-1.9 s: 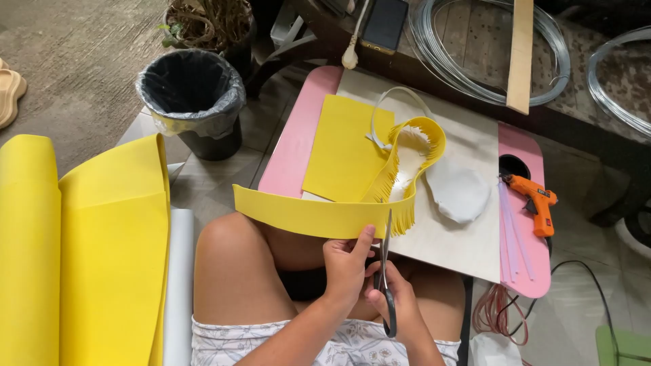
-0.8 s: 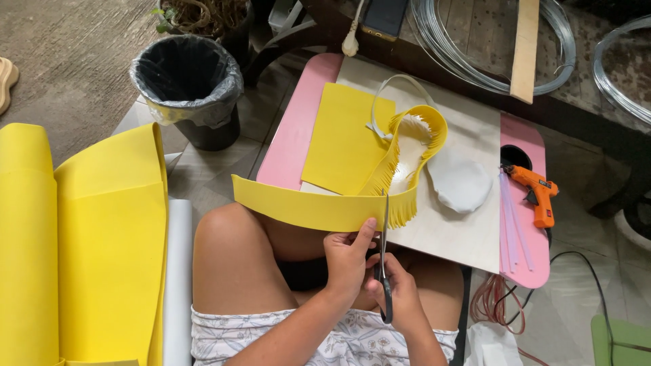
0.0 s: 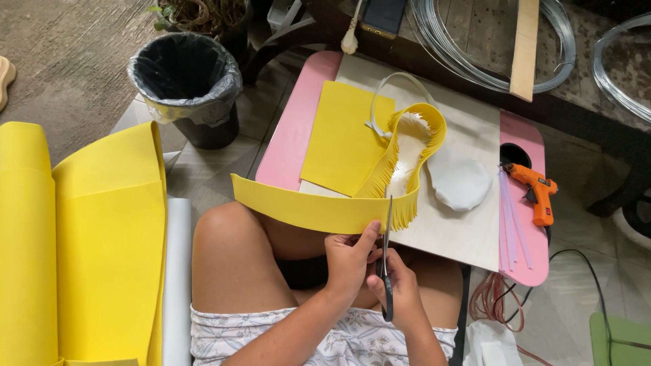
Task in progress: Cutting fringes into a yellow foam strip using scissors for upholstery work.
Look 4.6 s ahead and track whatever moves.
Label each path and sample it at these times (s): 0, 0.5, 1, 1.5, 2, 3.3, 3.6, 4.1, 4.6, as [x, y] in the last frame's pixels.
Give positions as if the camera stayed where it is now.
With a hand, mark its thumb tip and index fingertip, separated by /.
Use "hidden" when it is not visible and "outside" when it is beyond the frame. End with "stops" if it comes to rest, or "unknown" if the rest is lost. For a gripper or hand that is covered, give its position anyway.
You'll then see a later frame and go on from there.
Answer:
long yellow fringed foam strip: [374, 209] [375, 208] [373, 205] [371, 207] [370, 206] [377, 212] [366, 216] [360, 208] [333, 215]
black-handled scissors: [386, 257] [385, 259] [385, 255] [384, 254] [382, 257] [389, 255] [381, 257] [379, 279] [402, 302]
left hand: [374, 225]/[377, 232] [374, 224]/[377, 232] [373, 221]/[374, 227] [374, 223]/[376, 228] [370, 222]/[374, 226] [334, 230]/[296, 182] [357, 236]/[346, 202] [353, 220]/[354, 217] [318, 223]/[329, 220]
right hand: [366, 276]/[367, 262] [367, 281]/[368, 264] [364, 280]/[368, 266] [365, 273]/[371, 266] [359, 277]/[369, 261] [373, 269]/[374, 268] [367, 275]/[370, 270] [366, 303]/[366, 277] [379, 332]/[390, 297]

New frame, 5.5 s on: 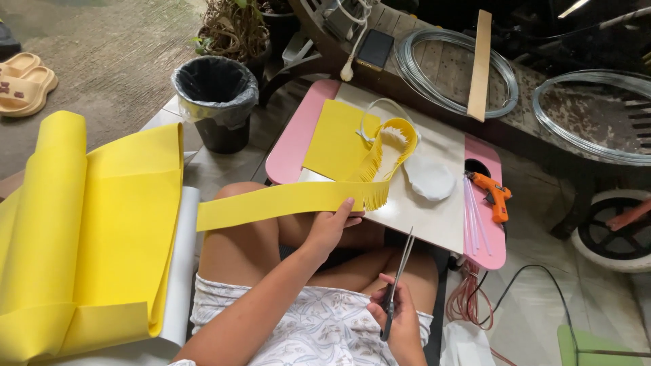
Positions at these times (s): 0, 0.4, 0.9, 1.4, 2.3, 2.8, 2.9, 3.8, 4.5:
long yellow fringed foam strip: [354, 193] [357, 202] [373, 222] [369, 215] [382, 214] stops
black-handled scissors: [397, 285] [391, 286] [401, 303] [390, 299] [389, 275] [391, 266] [391, 265] [390, 262] [390, 269]
left hand: [349, 201]/[354, 201] [349, 209]/[350, 210] [364, 230]/[372, 227] [346, 217]/[366, 221] [379, 230]/[380, 227] [383, 228]/[383, 233] [383, 229]/[383, 234] [383, 229]/[382, 236] [380, 229]/[380, 228]
right hand: [365, 306]/[381, 278] [364, 311]/[378, 285] [380, 325]/[385, 305] [381, 319]/[371, 299] [381, 299]/[370, 269] [379, 290]/[372, 263] [377, 289]/[372, 262] [369, 283]/[374, 270] [383, 294]/[371, 266]

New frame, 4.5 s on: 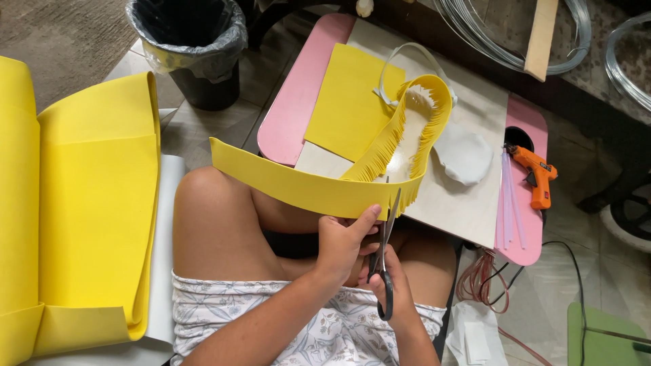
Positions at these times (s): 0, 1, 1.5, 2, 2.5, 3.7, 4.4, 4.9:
right hand: [375, 275]/[364, 250] [364, 274]/[364, 250] [359, 269]/[365, 256] [361, 271]/[363, 255] [365, 279]/[360, 254] [357, 261]/[364, 251] [355, 263]/[362, 252] [367, 267]/[361, 249]

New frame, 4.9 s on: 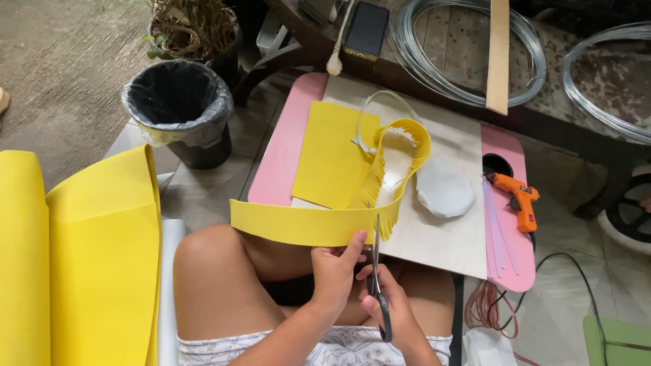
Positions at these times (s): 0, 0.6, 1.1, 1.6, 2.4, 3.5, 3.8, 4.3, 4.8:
long yellow fringed foam strip: [364, 221] [365, 221] [361, 224] [362, 224] [355, 231] [351, 226] stops
left hand: [360, 236]/[361, 236] [361, 236]/[363, 239] [361, 240]/[362, 241] [361, 239]/[361, 240] [354, 259]/[338, 225] [351, 238]/[352, 237] stops

